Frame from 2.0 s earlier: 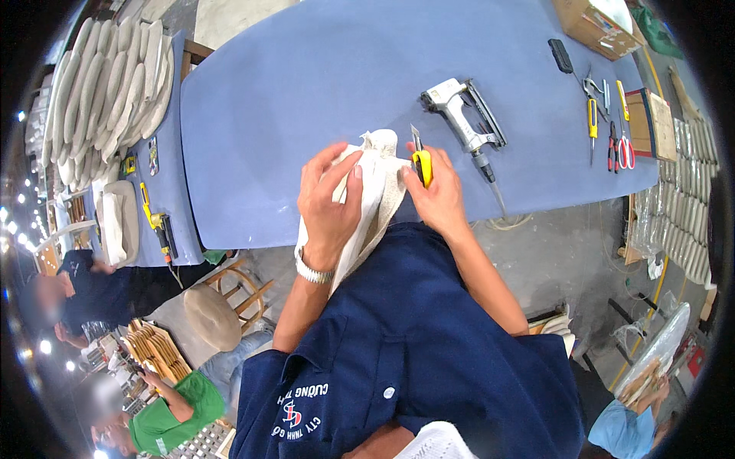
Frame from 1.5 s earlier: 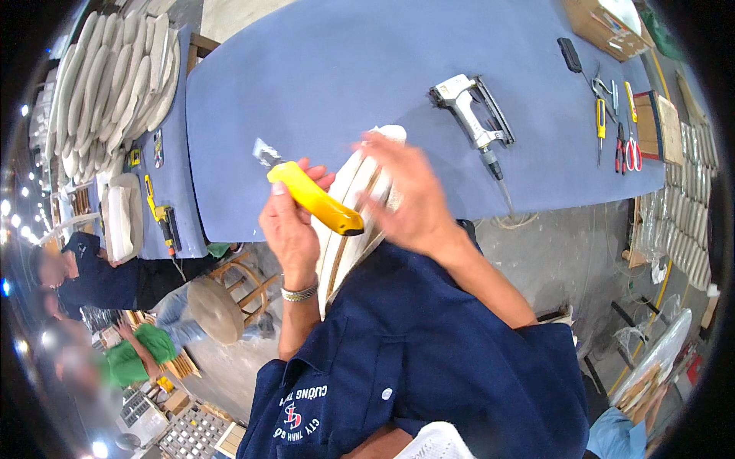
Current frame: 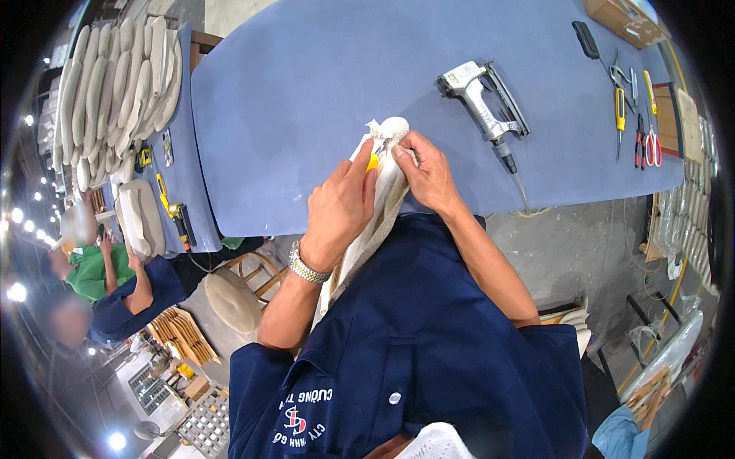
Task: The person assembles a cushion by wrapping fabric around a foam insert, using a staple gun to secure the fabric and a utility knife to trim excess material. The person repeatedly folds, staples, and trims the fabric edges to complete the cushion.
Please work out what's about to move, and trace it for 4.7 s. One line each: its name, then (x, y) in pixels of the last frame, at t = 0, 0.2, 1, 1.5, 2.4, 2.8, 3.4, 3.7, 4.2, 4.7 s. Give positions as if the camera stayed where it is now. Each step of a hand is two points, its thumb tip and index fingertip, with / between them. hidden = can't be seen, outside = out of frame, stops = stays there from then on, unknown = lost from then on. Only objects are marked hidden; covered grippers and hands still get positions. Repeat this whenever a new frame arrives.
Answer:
cream fabric-covered foam cushion: (373, 212) (374, 208) (379, 209) (375, 219) (372, 215) (377, 211) (335, 211) (342, 214) (371, 205) (371, 201)
large yellow utility knife: (372, 163) (374, 158) (382, 153) (385, 157) (370, 173) (366, 172) (391, 179) (517, 157) (541, 136) (541, 136)
left hand: (371, 174)/(366, 143) (374, 169)/(370, 140) (380, 165)/(375, 139) (384, 169)/(376, 143) (370, 179)/(367, 151) (368, 178)/(366, 151) (395, 191)/(372, 141) (436, 201)/(400, 127) (415, 195)/(413, 144) (408, 192)/(417, 156)
right hand: (395, 147)/(401, 150) (396, 145)/(400, 145) (403, 144)/(406, 146) (406, 143)/(410, 149) (410, 152)/(423, 152) (420, 154)/(423, 159) (414, 179)/(406, 160) (529, 144)/(521, 142) (495, 122)/(490, 135) (418, 153)/(438, 159)

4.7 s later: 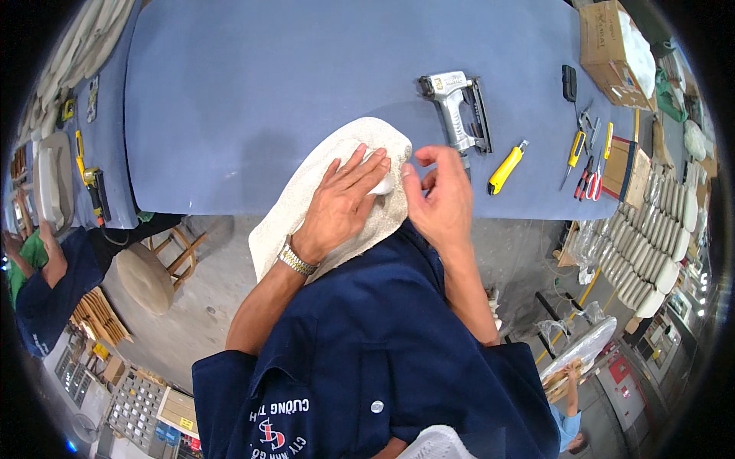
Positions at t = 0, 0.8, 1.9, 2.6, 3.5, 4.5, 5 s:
cream fabric-covered foam cushion: (327, 201) (322, 195) (322, 197) (324, 196) (327, 197) (316, 189) (326, 198)
silver pneumatic staple gun: (457, 111) (457, 111) (457, 111) (458, 166) (427, 207) (407, 210) (409, 211)
left hand: (368, 197)/(389, 162) (359, 192)/(374, 158) (385, 173)/(387, 126) (391, 175)/(387, 127) (373, 184)/(392, 128) (359, 169)/(377, 116) (364, 179)/(383, 122)
right hand: (398, 164)/(412, 171) (376, 173)/(378, 194) (414, 171)/(412, 169) (442, 188)/(452, 149) (415, 215)/(420, 169) (395, 220)/(405, 171) (398, 221)/(405, 168)

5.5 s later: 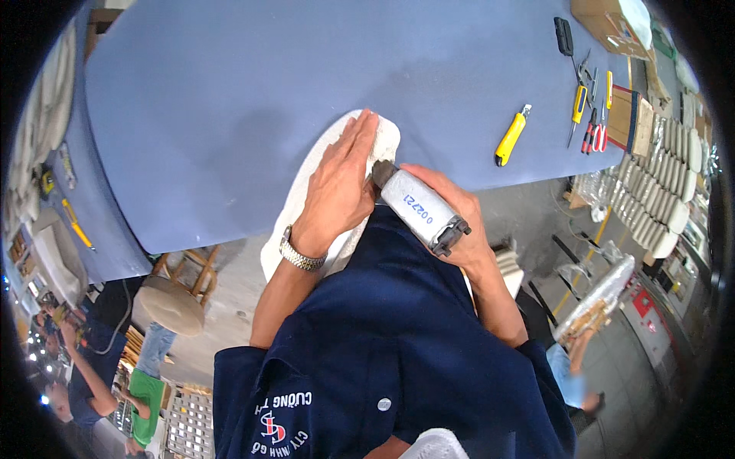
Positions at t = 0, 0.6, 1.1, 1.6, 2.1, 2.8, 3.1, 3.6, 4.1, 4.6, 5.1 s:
cream fabric-covered foam cushion: (325, 197) (333, 196) (326, 191) (326, 191) (340, 195) (338, 212) (340, 214) (341, 217) (338, 222) (338, 224) (329, 219)
large yellow utility knife: (511, 138) (511, 138) (509, 120) (393, 104) (235, 206) (355, 220) (361, 224) (363, 212) (360, 201) (357, 213) (340, 222)
silver pneumatic staple gun: (419, 207) (455, 153) stops
left hand: (368, 177)/(372, 118) (381, 182)/(349, 122) (334, 204)/(308, 155) (416, 151)/(397, 114) (268, 207)/(262, 184) (352, 227)/(345, 189) (354, 230)/(354, 191) (350, 223)/(354, 184) (348, 214)/(349, 175) (352, 222)/(348, 183) (351, 227)/(346, 185)
right hand: (410, 221)/(410, 171) (415, 170)/(417, 155) (505, 123)/(525, 122) (410, 118)/(412, 81) (388, 158)/(410, 154) (386, 184)/(397, 191) (387, 178)/(394, 186) (384, 173)/(392, 179) (386, 164)/(394, 174) (389, 163)/(395, 171) (432, 172)/(430, 174)

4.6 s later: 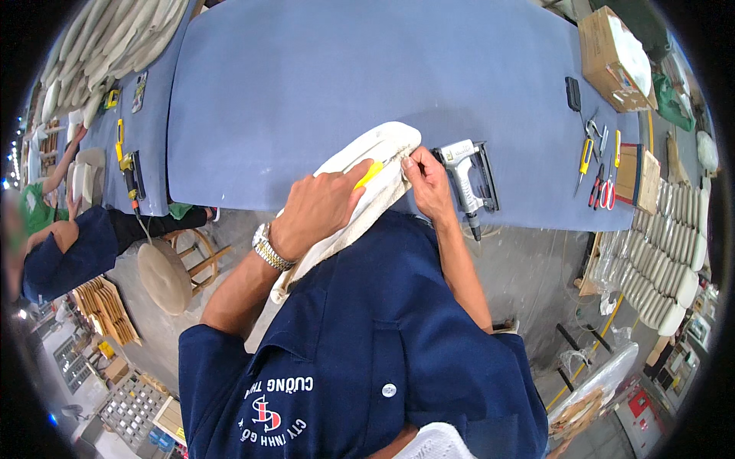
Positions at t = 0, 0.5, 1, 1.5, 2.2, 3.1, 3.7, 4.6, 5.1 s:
large yellow utility knife: (369, 174) (345, 187) (148, 144) (56, 172) (274, 135) (284, 132) (274, 150) (114, 297) (114, 297)
left hand: (363, 189)/(368, 158) (361, 195)/(365, 160) (161, 143)/(163, 138) (67, 172)/(68, 175) (290, 142)/(265, 138) (298, 143)/(276, 134) (275, 154)/(271, 141) unknown
right hand: (404, 159)/(409, 170) (439, 175)/(438, 180) (545, 160)/(545, 162) (518, 147)/(519, 146) (532, 166)/(536, 167) (509, 176)/(509, 182) (499, 269)/(500, 275) (464, 158)/(471, 143) (465, 160)/(474, 145)

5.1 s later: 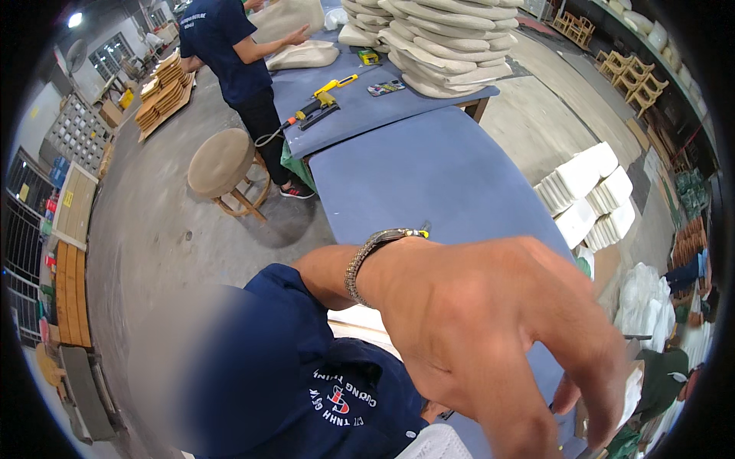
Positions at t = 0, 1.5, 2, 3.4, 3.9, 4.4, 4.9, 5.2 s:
cream fabric-covered foam cushion: (358, 326) (377, 330) (441, 280) (436, 284) (444, 280) (454, 292) (461, 267) (460, 269)
large yellow utility knife: (424, 233) (409, 241) (524, 335) (520, 366) stops
left hand: (528, 366)/(568, 367) (306, 289)/(320, 291) (381, 164)/(419, 203) (464, 174)/(472, 225) (423, 183)/(439, 223) (413, 230)/(423, 243) (403, 276)/(406, 260) (402, 281)/(411, 260)
right hand: (459, 377)/(474, 376) (405, 263)/(409, 253) (517, 337)/(522, 337) (438, 261)/(444, 255) (429, 250)/(431, 251) (418, 250)/(424, 263) (416, 255)/(422, 265) (413, 261)/(419, 270)

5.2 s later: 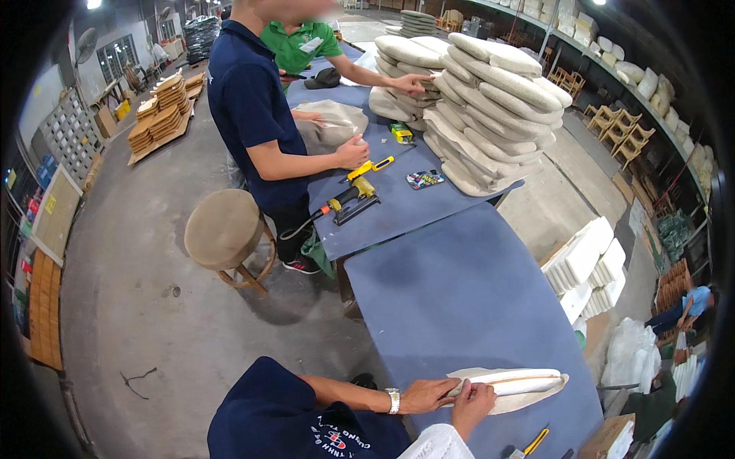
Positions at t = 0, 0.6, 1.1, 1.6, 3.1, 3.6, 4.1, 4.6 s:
cream fabric-covered foam cushion: (508, 387) (507, 398) (506, 390) (507, 389) (505, 383) (508, 393) (505, 401) (498, 405)
silver pneumatic staple gun: (512, 453) (512, 453) (512, 453) (512, 453) (508, 454) (508, 457) (476, 444) (468, 449)
left hand: (455, 400)/(461, 379) (447, 409)/(461, 388) (444, 397)/(455, 380) (443, 395)/(458, 380) (449, 402)/(451, 381) (456, 420)/(454, 396) (451, 428)/(455, 404) (444, 434)/(454, 409)
right hand: (466, 382)/(470, 389) (461, 395)/(464, 404) (460, 385)/(462, 394) (459, 390)/(458, 404) (499, 448)/(510, 445) outside/(516, 454) (461, 457)/(467, 447) outside/(463, 449)

